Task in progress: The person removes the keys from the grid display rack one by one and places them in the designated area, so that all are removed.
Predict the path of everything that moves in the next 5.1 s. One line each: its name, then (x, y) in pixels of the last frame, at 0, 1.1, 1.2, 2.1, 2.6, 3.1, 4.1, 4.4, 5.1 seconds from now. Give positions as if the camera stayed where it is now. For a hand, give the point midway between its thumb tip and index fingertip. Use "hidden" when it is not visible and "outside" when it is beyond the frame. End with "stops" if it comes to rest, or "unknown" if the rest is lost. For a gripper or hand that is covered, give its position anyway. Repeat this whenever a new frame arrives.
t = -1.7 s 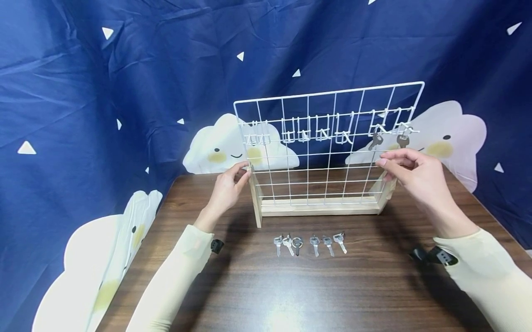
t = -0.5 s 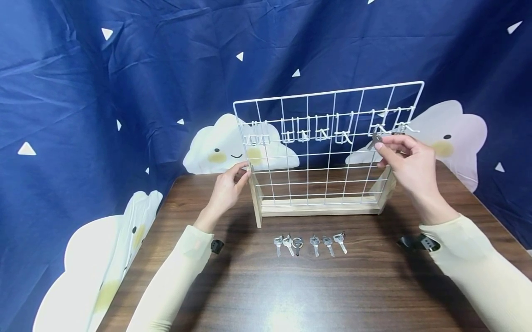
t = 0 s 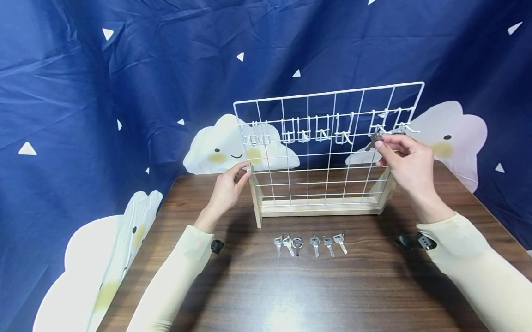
silver key: (375, 140) (381, 147) (383, 147) (388, 153) (381, 165) (374, 179) (366, 204) (363, 213) (358, 227)
right hand: (382, 142) (392, 147) (393, 147) (399, 153) (391, 164) (385, 178) (374, 202) (371, 208) (366, 223)

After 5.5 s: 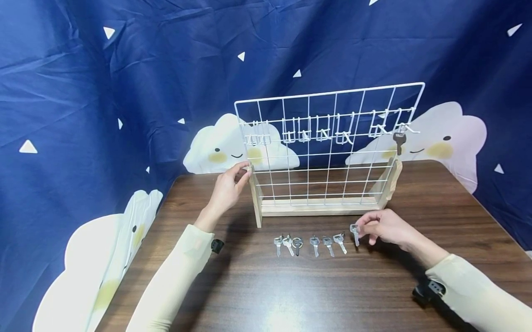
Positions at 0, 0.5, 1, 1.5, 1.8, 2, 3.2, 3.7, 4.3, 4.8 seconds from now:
right hand: (364, 230) (362, 235) (362, 236) (363, 237) (364, 236) (366, 233) (380, 202) (385, 190) (391, 176) (398, 161)

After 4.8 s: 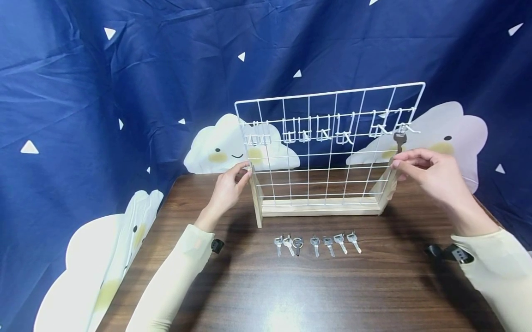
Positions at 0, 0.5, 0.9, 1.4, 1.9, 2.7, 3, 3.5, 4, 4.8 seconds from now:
silver key: (400, 142) (400, 142) (400, 142) (400, 140) (401, 141) (409, 145) (413, 148) (419, 150) (408, 164) (388, 187)
right hand: (399, 161) (409, 151) (412, 144) (408, 141) (410, 140) (418, 144) (423, 146) (429, 149) (419, 163) (396, 184)

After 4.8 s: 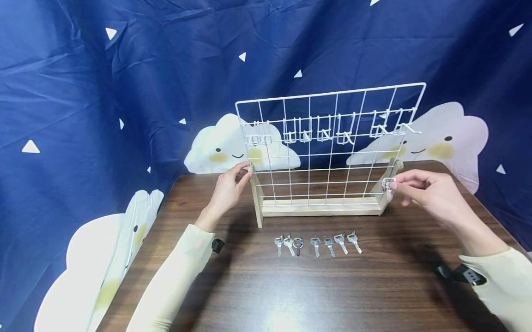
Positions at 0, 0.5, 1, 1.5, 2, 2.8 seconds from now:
silver key: (388, 187) (381, 199) (378, 212) (373, 222) (369, 231) (367, 239)
right hand: (397, 185) (389, 196) (386, 209) (381, 218) (376, 228) (374, 237)

